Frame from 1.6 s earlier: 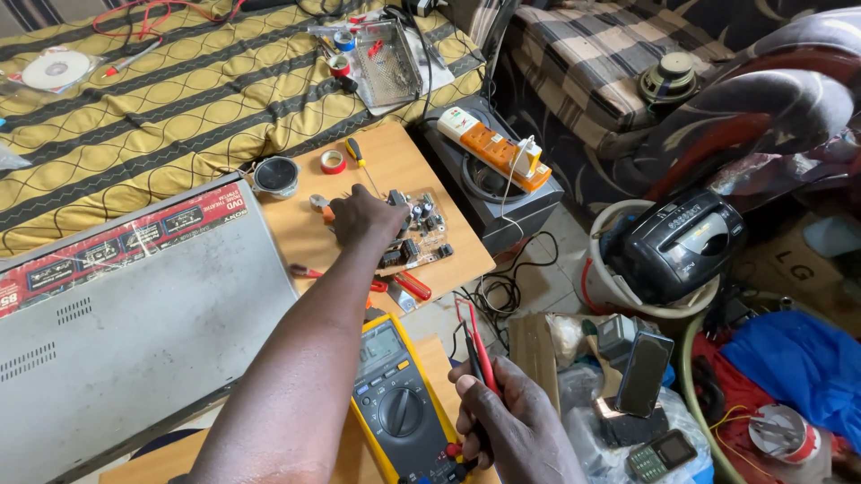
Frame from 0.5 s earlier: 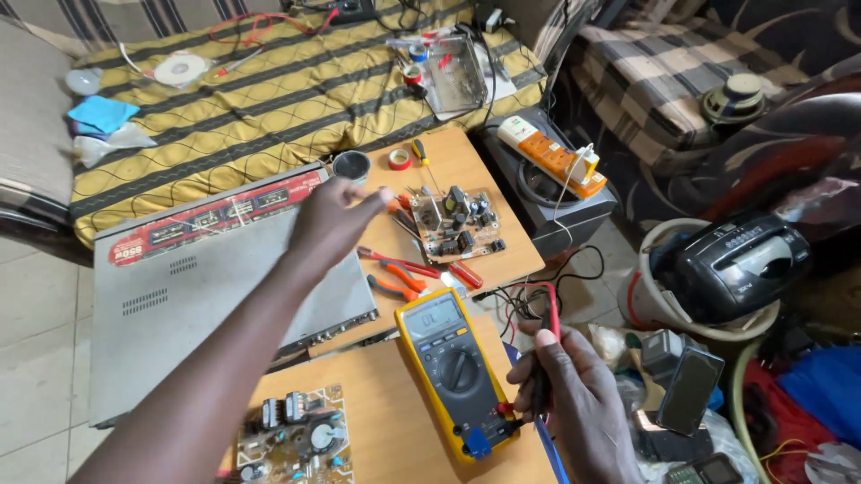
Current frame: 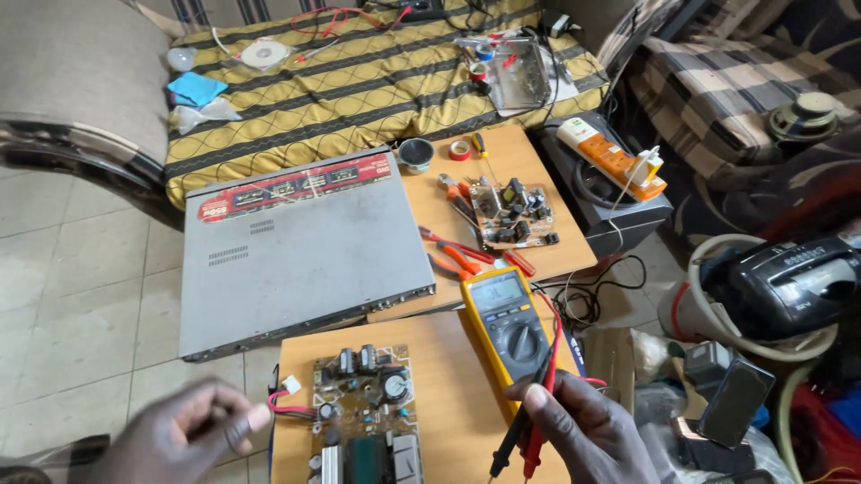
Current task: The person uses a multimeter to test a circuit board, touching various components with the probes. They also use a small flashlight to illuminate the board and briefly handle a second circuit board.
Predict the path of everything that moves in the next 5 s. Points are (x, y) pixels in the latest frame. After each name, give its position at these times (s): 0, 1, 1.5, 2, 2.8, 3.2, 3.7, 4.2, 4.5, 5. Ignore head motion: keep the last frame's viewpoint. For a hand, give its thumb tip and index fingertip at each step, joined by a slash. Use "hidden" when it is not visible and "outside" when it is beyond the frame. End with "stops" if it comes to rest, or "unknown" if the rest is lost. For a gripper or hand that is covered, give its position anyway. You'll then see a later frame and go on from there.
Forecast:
red multimeter probe: (537, 437) outside outside outside outside outside outside outside outside outside
black multimeter probe: (513, 437) outside (283, 442) (404, 477) (425, 483) outside outside outside outside (408, 475)
left hand: (254, 427)/(250, 425) outside (265, 406)/(299, 415) outside/(432, 477) outside/(438, 473) outside/(438, 474) outside/(438, 482) outside/(439, 481) outside/(438, 476) (422, 482)/(420, 471)
right hand: (532, 391)/(508, 393) outside (552, 442)/outside outside (513, 483)/(514, 480) outside/(518, 474) (513, 482)/(519, 479) (512, 482)/(518, 483) (514, 483)/(517, 479) (523, 483)/(529, 483)

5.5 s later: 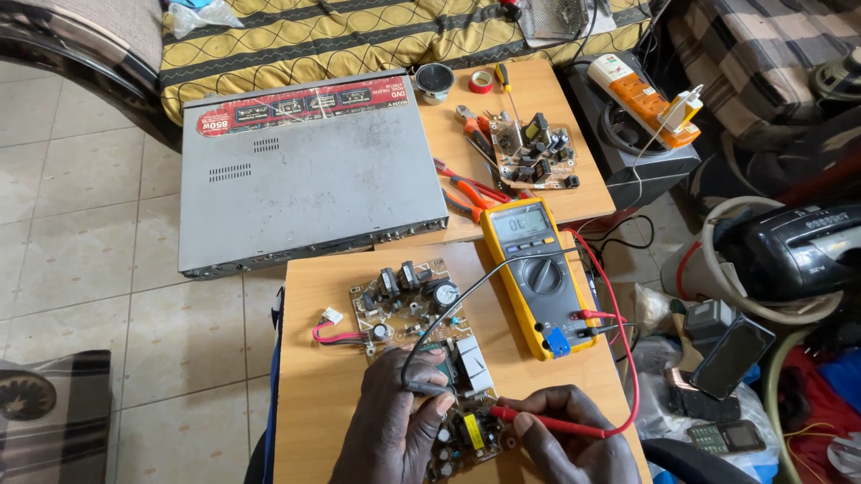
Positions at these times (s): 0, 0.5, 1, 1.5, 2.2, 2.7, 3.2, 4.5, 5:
red multimeter probe: (542, 422) (544, 419) (537, 426) (536, 425) (575, 401) (498, 332) (503, 335) (499, 339) (480, 345)
black multimeter probe: (428, 387) (437, 396) (446, 401) (446, 400) (388, 344) (384, 315) (391, 310) (384, 302) (362, 301)
left hand: (440, 397)/(441, 385) (449, 403)/(449, 388) (458, 405)/(458, 390) (458, 404)/(458, 389) (407, 365)/(411, 353) (405, 327)/(403, 317) (406, 323)/(409, 310) (396, 317)/(401, 302) (382, 316)/(383, 303)
right hand: (520, 415)/(521, 414) (524, 411)/(526, 409) (515, 418)/(514, 408) (517, 418)/(514, 408) (549, 392)/(545, 378) (477, 332)/(472, 326) (484, 338)/(481, 332) (482, 342)/(477, 337) (463, 349)/(457, 336)

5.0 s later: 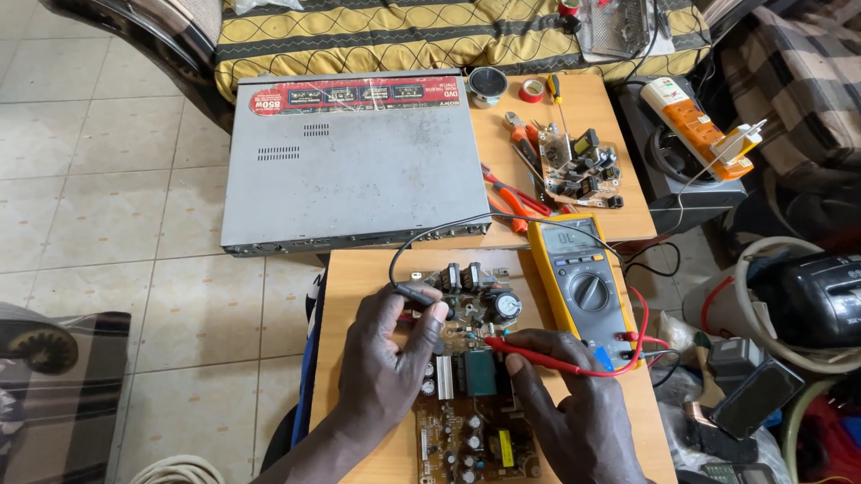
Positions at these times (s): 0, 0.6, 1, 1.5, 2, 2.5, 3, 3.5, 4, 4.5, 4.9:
red multimeter probe: (530, 355) (529, 355) (530, 354) (523, 352) (474, 331) stops
black multimeter probe: (418, 296) (396, 288) (373, 282) (377, 281) stops
left hand: (438, 314)/(438, 301) (412, 299)/(415, 289) (384, 293)/(390, 286) (395, 292)/(396, 285) (395, 292)/(395, 288) (396, 292)/(396, 290) (398, 292)/(398, 291) (398, 293)/(397, 292) (391, 292)/(391, 291) (401, 295)/(401, 291) (400, 294)/(402, 291)
right hand: (514, 356)/(506, 342) (514, 357)/(508, 342) (515, 356)/(506, 344) (514, 354)/(500, 335) (471, 342)/(457, 311) stops

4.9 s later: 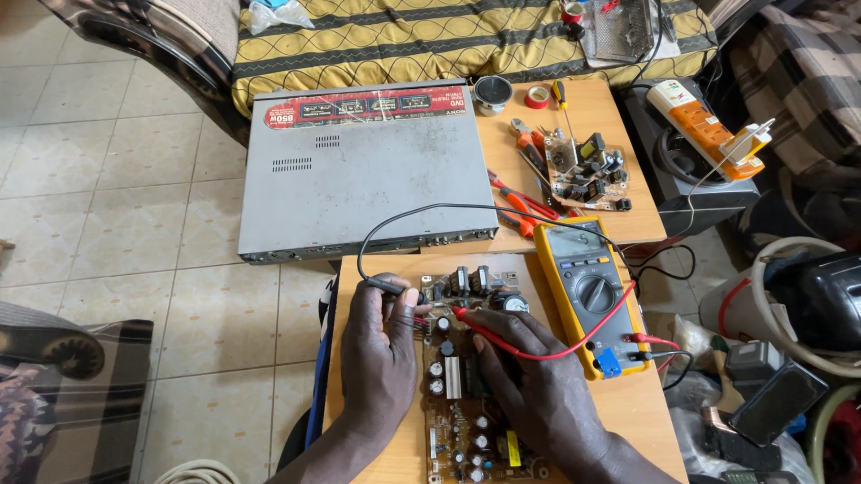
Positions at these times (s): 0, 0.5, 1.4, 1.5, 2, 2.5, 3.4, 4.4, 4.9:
red multimeter probe: (484, 332) (541, 316) (560, 305) (557, 308) (558, 310) (550, 351) (520, 406) (525, 399) (519, 409)
black multimeter probe: (390, 286) (385, 288) (389, 285) (387, 286) (366, 278) (394, 355) (389, 377) (393, 376) (397, 383)
left hand: (408, 296)/(410, 293) (405, 298)/(405, 293) (408, 296)/(410, 295) (408, 298)/(411, 294) (378, 284)/(382, 289) (411, 364)/(407, 374) (409, 388)/(399, 391) (418, 398)/(416, 386) (431, 408)/(429, 396)
right hand: (480, 341)/(464, 312) (532, 319)/(523, 304) (559, 304)/(542, 304) (552, 308)/(539, 303) (554, 307)/(534, 314) (543, 349)/(527, 350) (505, 412)/(492, 399) (512, 404)/(501, 392) (505, 415)/(494, 402)

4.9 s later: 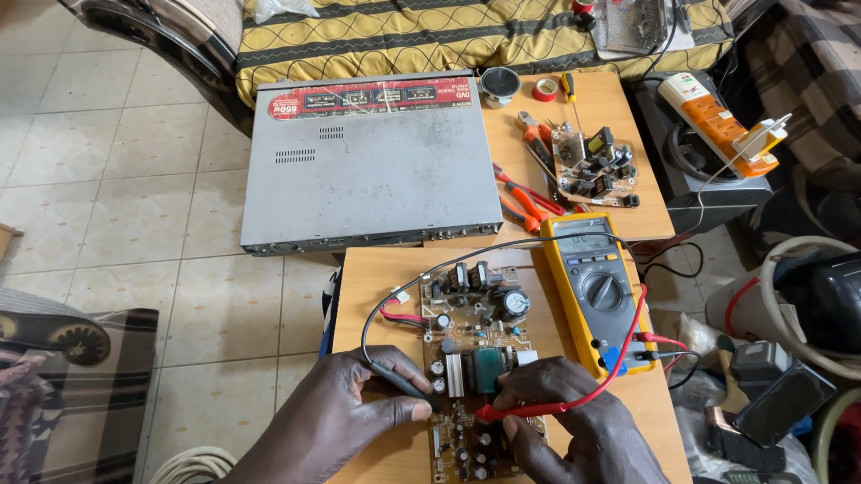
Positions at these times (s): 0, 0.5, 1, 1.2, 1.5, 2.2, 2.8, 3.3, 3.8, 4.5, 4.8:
red multimeter probe: (521, 410) (521, 415) (530, 410) (533, 409) (551, 388) (552, 338) (542, 360) (552, 355) (539, 361) (514, 403) (533, 383)
black multimeter probe: (398, 380) (398, 382) (401, 386) (401, 385) (395, 371) (421, 310) (397, 299) (411, 312) (427, 324) (427, 325) (440, 346)
long brown circuit board with green transformer: (480, 367) (480, 367) (480, 367) (480, 367) (480, 367) (480, 367) (484, 379) (487, 380) (489, 386) (488, 389) (500, 380)
left hand: (432, 407)/(430, 394) (424, 404)/(421, 404) (423, 411)/(424, 408) (423, 409)/(425, 407) (423, 392)/(421, 388) (450, 321)/(450, 311) (416, 308)/(422, 304) (432, 327)/(432, 315) (449, 336)/(448, 326) (443, 338)/(441, 334) (452, 360)/(451, 353)
right hand: (507, 416)/(495, 402) (509, 422)/(499, 415) (523, 415)/(506, 407) (521, 417)/(505, 412) (539, 389)/(525, 387) (543, 341)/(531, 335) (534, 365)/(521, 351) (545, 360)/(535, 351) (530, 366)/(523, 351) (504, 410)/(489, 380) (528, 393)/(508, 368)

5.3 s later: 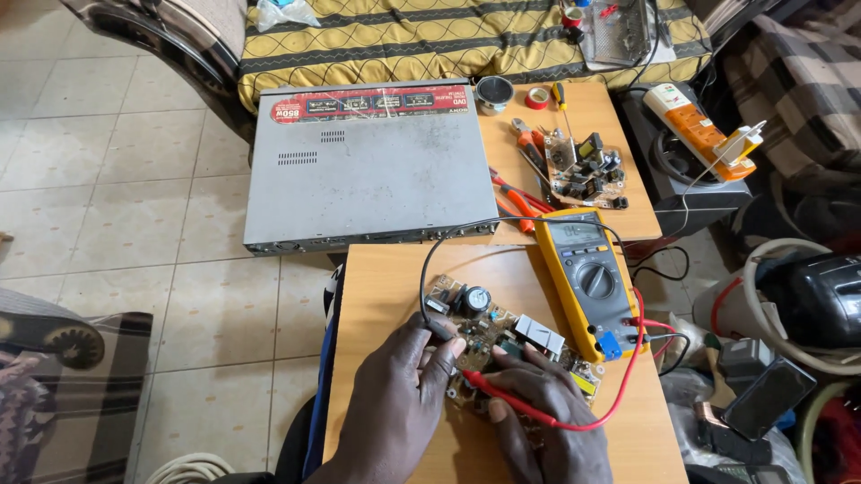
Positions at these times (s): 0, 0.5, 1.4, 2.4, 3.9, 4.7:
red multimeter probe: (506, 397) (463, 352) (468, 364) (461, 349) (524, 319) (484, 409)
black multimeter probe: (441, 329) (409, 309) (400, 307) (410, 308) (392, 293) (393, 285)
long brown circuit board with green transformer: (504, 354) (473, 322) (467, 316) (469, 310) (471, 329) (443, 357)
left hand: (454, 342)/(453, 343) (425, 324)/(418, 328) (413, 321)/(416, 309) (419, 320)/(421, 307) (409, 309)/(409, 299) (420, 304)/(420, 297)
right hand: (494, 402)/(488, 376) (460, 362)/(447, 339) (463, 371)/(464, 348) (458, 353)/(451, 336) (516, 345)/(515, 300) (473, 426)/(465, 389)

